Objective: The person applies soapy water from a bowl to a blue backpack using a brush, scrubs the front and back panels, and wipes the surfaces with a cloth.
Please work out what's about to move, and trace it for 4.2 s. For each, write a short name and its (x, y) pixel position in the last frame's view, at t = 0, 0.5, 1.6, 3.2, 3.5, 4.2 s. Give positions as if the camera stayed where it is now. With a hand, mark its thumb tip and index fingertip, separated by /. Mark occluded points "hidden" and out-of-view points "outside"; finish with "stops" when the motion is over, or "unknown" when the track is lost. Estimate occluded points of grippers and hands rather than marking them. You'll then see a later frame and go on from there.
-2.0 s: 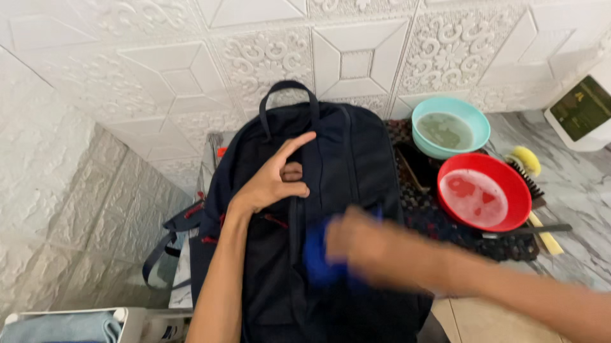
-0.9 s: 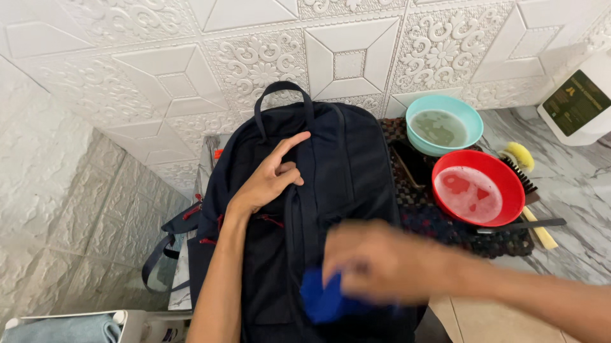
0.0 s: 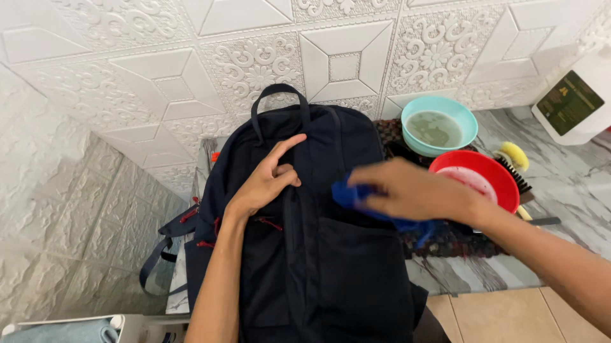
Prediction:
navy blue backpack: (301, 229) (300, 227) (322, 236) (301, 241) (299, 246) (296, 244)
blue cleaning cloth: (372, 202) (350, 217) hidden hidden (567, 198) (562, 193)
left hand: (298, 189)/(307, 142) (295, 182)/(308, 142) (313, 219)/(301, 182) (432, 304)/(414, 276) (260, 303)/(259, 266) (244, 278)/(240, 243)
right hand: (371, 209)/(339, 187) (350, 248)/(346, 229) (303, 219)/(303, 191) unknown

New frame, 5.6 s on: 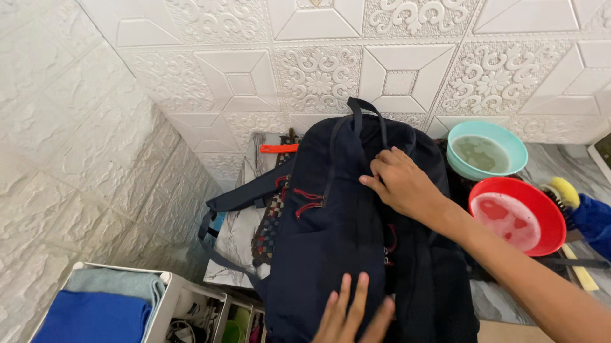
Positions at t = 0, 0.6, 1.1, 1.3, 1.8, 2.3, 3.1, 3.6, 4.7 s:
navy blue backpack: (363, 233) (365, 240) (376, 232) (378, 230) (369, 227) (368, 222) (367, 231) (369, 234) (369, 238)
wooden scrub brush with black bristles: (559, 205) (559, 205) (559, 205) (569, 209) outside (485, 138) (511, 173) (316, 242) (274, 331)
left hand: (391, 326)/(391, 301) (404, 314)/(381, 249) (427, 321)/(403, 259) (432, 322)/(409, 265) (391, 303)/(403, 271) (384, 295)/(399, 270) outside/(403, 273) outside/(406, 290) outside/(406, 273)
right hand: (363, 186)/(380, 188) (365, 185)/(375, 177) (571, 251)/(587, 217) (552, 255)/(566, 222) outside (477, 152)/(477, 136) (517, 202)/(522, 168) (322, 285)/(326, 270) (298, 329)/(313, 299)

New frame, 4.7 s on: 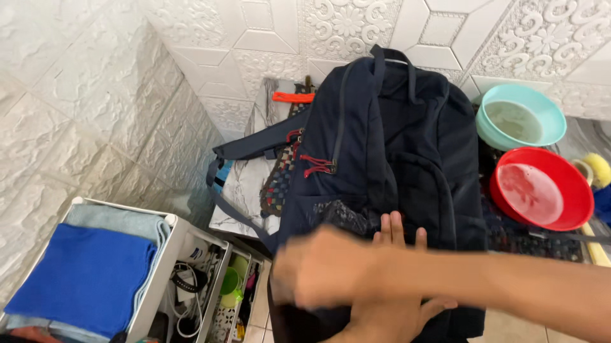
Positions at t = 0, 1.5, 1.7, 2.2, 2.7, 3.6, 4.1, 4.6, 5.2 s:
wooden scrub brush with black bristles: (284, 276) (324, 203) (323, 204) (310, 231) (307, 206) (518, 108) (539, 167) (374, 233) (290, 192)
left hand: (457, 304)/(424, 232) (272, 289)/(276, 284) (247, 283)/(252, 280) (336, 317)/(334, 301) unknown
right hand: (304, 277)/(322, 250) (324, 228)/(320, 189) (323, 228)/(319, 191) (320, 250)/(317, 227) (315, 235)/(315, 207) (510, 115)/(517, 110) (528, 179)/(531, 162) (384, 260)/(370, 228) (290, 226)/(285, 217)

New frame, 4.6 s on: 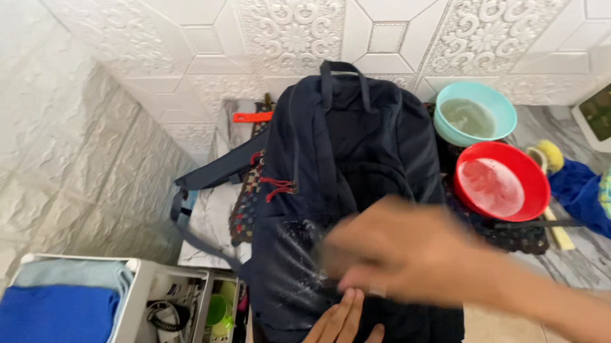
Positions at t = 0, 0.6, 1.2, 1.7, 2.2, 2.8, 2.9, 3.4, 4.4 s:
wooden scrub brush with black bristles: (339, 257) (252, 223) (240, 229) (293, 310) (306, 219) (499, 170) (518, 155) (302, 150) (274, 126)
left hand: (368, 339)/(381, 327) (366, 342)/(378, 331) outside/(378, 331) outside/(363, 332) outside/(355, 335) (377, 243)/(338, 179) (388, 244)/(348, 179) (404, 267)/(379, 217) (404, 292)/(379, 217)
right hand: (350, 285)/(335, 251) (256, 259)/(251, 250) (258, 257)/(250, 233) (308, 318)/(295, 295) (319, 241)/(305, 226) (492, 184)/(500, 162) (502, 172)/(515, 147) (310, 172)/(308, 148) (278, 164)/(275, 145)

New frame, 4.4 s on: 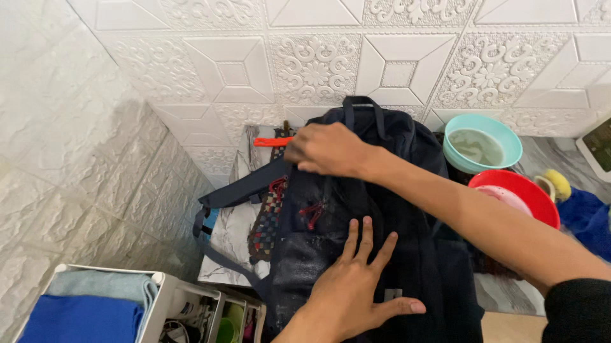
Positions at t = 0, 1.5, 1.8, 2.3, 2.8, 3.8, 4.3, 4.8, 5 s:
navy blue backpack: (368, 229) (379, 216) (377, 217) (372, 222) (374, 223) (372, 224) (374, 224) (379, 223) (380, 221)
wooden scrub brush with black bristles: (297, 150) (515, 131) (505, 186) (407, 176) (314, 210) (319, 176) (328, 185) (345, 191) (420, 126)
left hand: (422, 308)/(394, 236) (418, 247)/(382, 200) (423, 256)/(384, 202) (440, 287)/(396, 219) (424, 309)/(396, 244) (400, 317)/(392, 248) (389, 301)/(388, 250) (385, 296)/(388, 250) (369, 278)/(373, 236)
right hand: (299, 185)/(297, 167) (501, 147)/(512, 123) (498, 200)/(502, 175) (411, 205)/(403, 167) (324, 222)/(319, 200) (317, 208)/(319, 196) (336, 201)/(331, 187) (348, 209)/(347, 185) (414, 155)/(406, 118)

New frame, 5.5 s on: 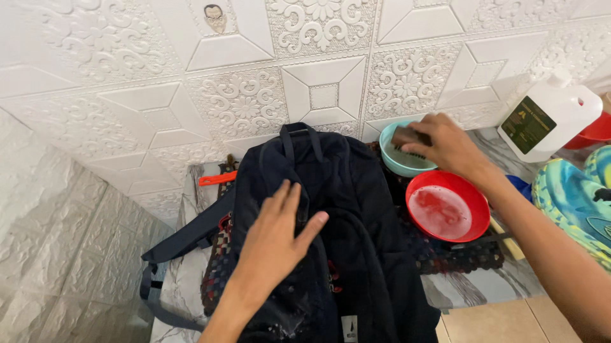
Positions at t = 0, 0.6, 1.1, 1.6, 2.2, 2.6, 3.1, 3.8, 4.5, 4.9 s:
wooden scrub brush with black bristles: (411, 140) (419, 164) (251, 209) (244, 163) (251, 216) (412, 107) (427, 133) (449, 185) (432, 147) (272, 181)
left hand: (326, 224)/(298, 191) (361, 276)/(332, 223) (365, 297)/(334, 231) (361, 306)/(334, 231) (349, 298)/(331, 235) (316, 211)/(294, 183) (256, 216)/(255, 172) (283, 179)/(284, 152) (341, 295)/(327, 290) (361, 305)/(354, 289)
right hand: (407, 154)/(408, 132) (409, 191)/(410, 155) (262, 226)/(265, 203) (246, 197)/(252, 181) (252, 233)/(259, 213) (401, 123)/(408, 103) (419, 145)/(428, 128) (445, 197)/(453, 175) (428, 167)/(434, 136) (277, 194)/(278, 170)

